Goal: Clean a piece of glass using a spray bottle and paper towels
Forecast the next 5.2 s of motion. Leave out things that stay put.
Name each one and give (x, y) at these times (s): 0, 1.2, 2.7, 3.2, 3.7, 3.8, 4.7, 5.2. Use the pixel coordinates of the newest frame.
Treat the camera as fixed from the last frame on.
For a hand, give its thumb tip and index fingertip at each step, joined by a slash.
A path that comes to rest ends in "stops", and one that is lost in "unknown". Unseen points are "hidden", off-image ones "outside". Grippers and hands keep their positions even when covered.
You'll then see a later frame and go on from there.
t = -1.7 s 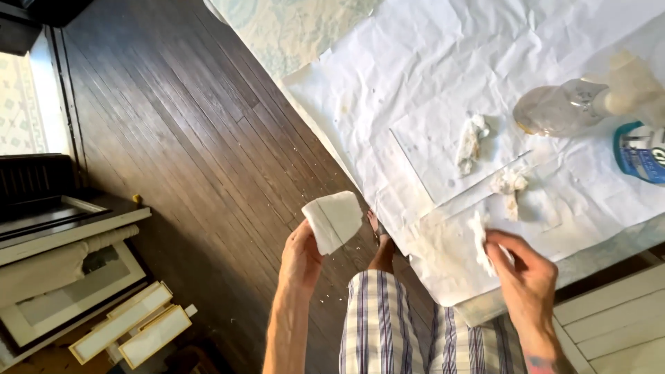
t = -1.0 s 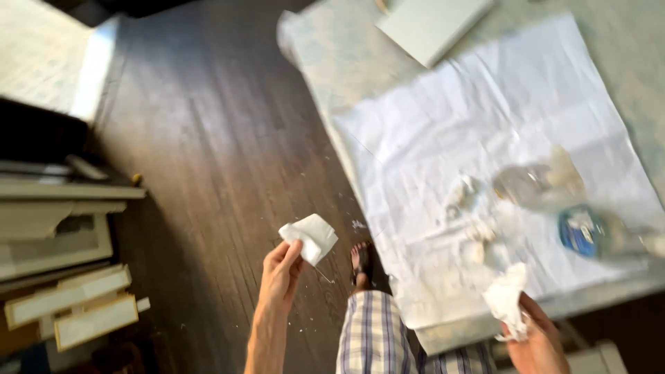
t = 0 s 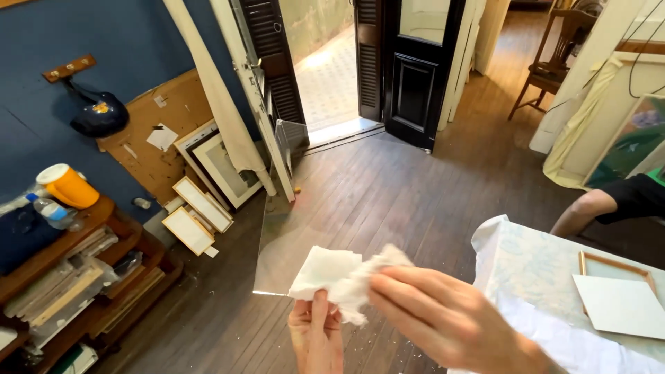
clear glass pane: (283, 213) hidden hidden hidden (471, 330) (469, 331) (470, 343) (468, 346)
folded white paper towel: (324, 273) hidden hidden hidden (381, 345) (380, 344) (380, 352) (381, 357)
large crumpled paper towel: (366, 283) outside (639, 171) (569, 200) (604, 241) (609, 253) (623, 272) (630, 275)
right hand: (400, 321)/(375, 297) outside/(505, 1) outside/(655, 151) (615, 196)/(567, 171) (596, 269)/(583, 244) (591, 278)/(575, 244) (593, 292)/(609, 266) (623, 304)/(607, 261)

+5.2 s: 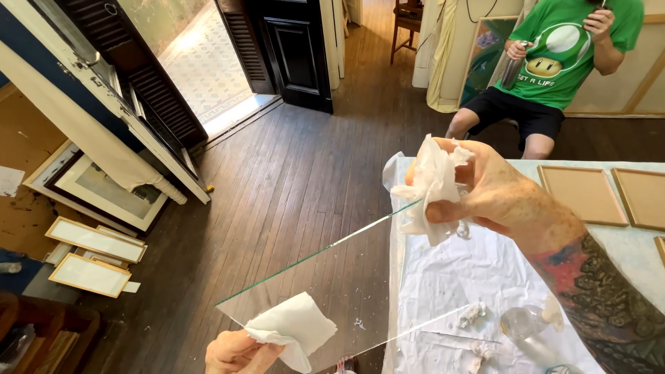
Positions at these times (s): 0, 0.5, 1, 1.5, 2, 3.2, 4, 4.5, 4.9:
clear glass pane: (348, 291) (349, 288) (342, 294) (339, 296) (339, 293) (343, 298) (348, 297) (326, 258) (320, 256)
large crumpled paper towel: (434, 187) (418, 178) (413, 185) (413, 187) (410, 183) (419, 183) (484, 148) (450, 249) (447, 251)
left hand: (285, 342)/(279, 347) (277, 345)/(274, 340) (281, 351)/(277, 354) (277, 350)/(274, 355) (279, 350)/(278, 351) (285, 352)/(282, 356) (284, 352)/(285, 356) (279, 332)/(287, 317) (275, 339)/(276, 318)
right hand: (431, 214)/(422, 180) (427, 187)/(420, 165) (403, 208)/(412, 182) (404, 212)/(404, 183) (404, 203)/(390, 170) (400, 222)/(411, 188) (482, 144)/(463, 138) (460, 257)/(456, 237) (442, 243)/(446, 232)

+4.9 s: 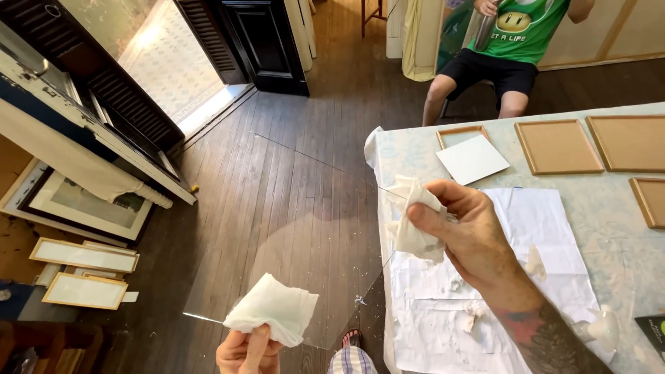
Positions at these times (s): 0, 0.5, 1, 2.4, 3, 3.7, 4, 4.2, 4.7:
clear glass pane: (296, 241) (299, 248) (302, 247) (292, 243) (298, 240) (301, 240) (298, 241) (297, 250) (295, 255)
large crumpled paper towel: (418, 218) (421, 224) (427, 220) (435, 211) (414, 200) (412, 202) (418, 210) (428, 217) (429, 230)
left hand: (265, 328)/(264, 308) (265, 331)/(271, 317) (267, 334)/(272, 313) (261, 329)/(263, 308) (265, 324)/(270, 302) (273, 328)/(273, 308) (269, 333)/(269, 314) (270, 339)/(267, 318) (264, 342)/(262, 323)
right hand: (412, 211)/(415, 200) (420, 211)/(421, 190) (427, 210)/(426, 187) (447, 184)/(426, 184) (435, 170)/(410, 165) (449, 182)/(416, 173) (429, 214)/(428, 206) (426, 210)/(422, 196) (428, 219)/(428, 194)

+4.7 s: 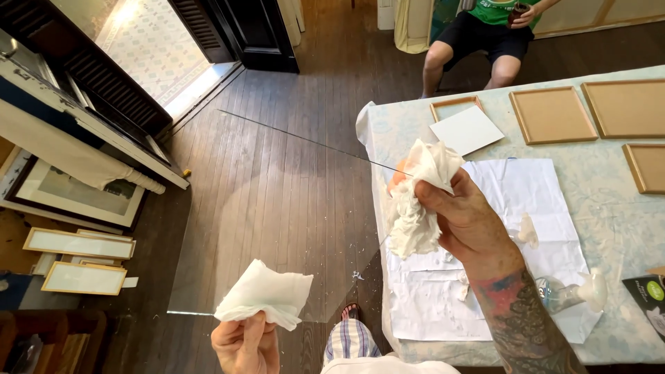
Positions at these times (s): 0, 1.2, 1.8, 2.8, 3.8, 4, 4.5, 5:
clear glass pane: (286, 229) (295, 222) (341, 234) (372, 218) (391, 227) (400, 220) (414, 231) (366, 211)
folded white paper towel: (266, 294) (267, 291) (312, 293) (340, 283) (333, 296) (335, 294) (342, 298) (320, 281)
large crumpled paper towel: (421, 197) (461, 151) (405, 163) (403, 164) (450, 197) (379, 261) (405, 242) (443, 196)
left hand: (259, 316)/(256, 298) (258, 309)/(256, 291) (299, 302)/(307, 286) (333, 292)/(340, 281) (322, 299)/(332, 304) (330, 297)/(340, 300) (333, 304)/(342, 309) (314, 289)/(323, 295)
right hand: (420, 186)/(420, 162) (456, 146)/(476, 118) (411, 149)/(403, 137) (434, 172)/(434, 163) (452, 188)/(451, 178) (383, 257)/(373, 247) (404, 213)/(383, 220) (446, 209)/(470, 215)

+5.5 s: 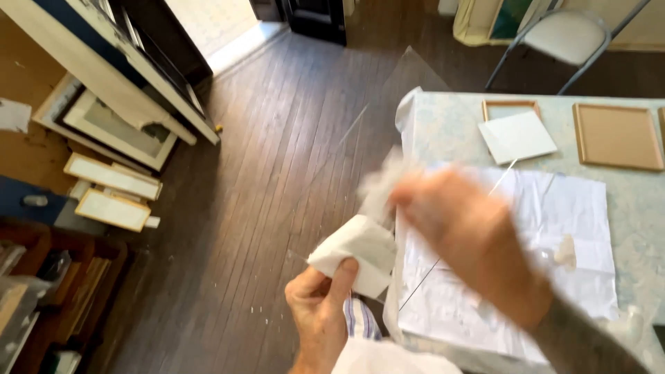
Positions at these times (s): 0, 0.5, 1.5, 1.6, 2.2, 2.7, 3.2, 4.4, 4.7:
clear glass pane: (403, 192) (396, 195) (395, 247) (401, 254) (423, 254) (408, 236) (409, 236) (411, 258) (412, 253)
folded white paper towel: (355, 255) (353, 257) (363, 265) (368, 271) (387, 262) (377, 246) (379, 249) (384, 268) (386, 263)
large crumpled paper towel: (387, 185) (393, 179) (511, 363) (508, 359) (581, 347) (451, 323) (468, 324) (493, 314) (497, 312)
small twisted paper towel wad: (481, 255) (481, 255) (481, 255) (481, 255) (481, 255) (481, 255) (481, 255) (482, 250) (451, 257)
Cif spray bottle with blue label: (573, 324) (573, 324) (573, 324) (573, 324) (581, 331) (444, 301) (474, 316) (561, 341) (561, 341)
left hand: (352, 264)/(342, 296) (352, 268)/(356, 271) (359, 264)/(360, 262) (364, 269)/(366, 275) (386, 258)/(384, 265) (372, 243)/(375, 247) (374, 245)/(377, 248) (382, 263)/(380, 266) (386, 259)/(386, 262)
right hand: (399, 203)/(405, 193) (408, 185)/(418, 172) (502, 343)/(520, 342) (513, 328)/(540, 325) (588, 317)/(595, 322) (435, 292)/(440, 272) (457, 302)/(459, 277) (468, 253)/(487, 248) (443, 259)/(446, 246)

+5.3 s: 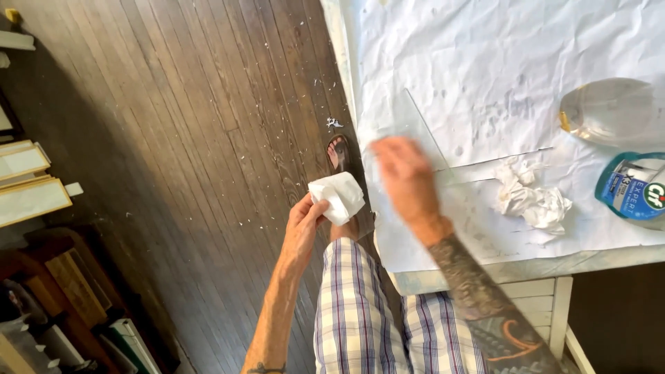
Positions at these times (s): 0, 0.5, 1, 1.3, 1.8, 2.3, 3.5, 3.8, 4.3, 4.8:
small twisted paper towel wad: hidden hidden (362, 157) (394, 140) (371, 163) (381, 158) (371, 177) (363, 186) (388, 123) (360, 183)
right hand: (379, 156)/(372, 146) (387, 146)/(375, 143) (380, 166)/(366, 164) (410, 154)/(394, 146) (375, 178)/(367, 177) (387, 169)/(380, 168) (385, 184)/(377, 185) (376, 193)/(366, 194) (404, 133)/(392, 132) (370, 190)/(358, 190)

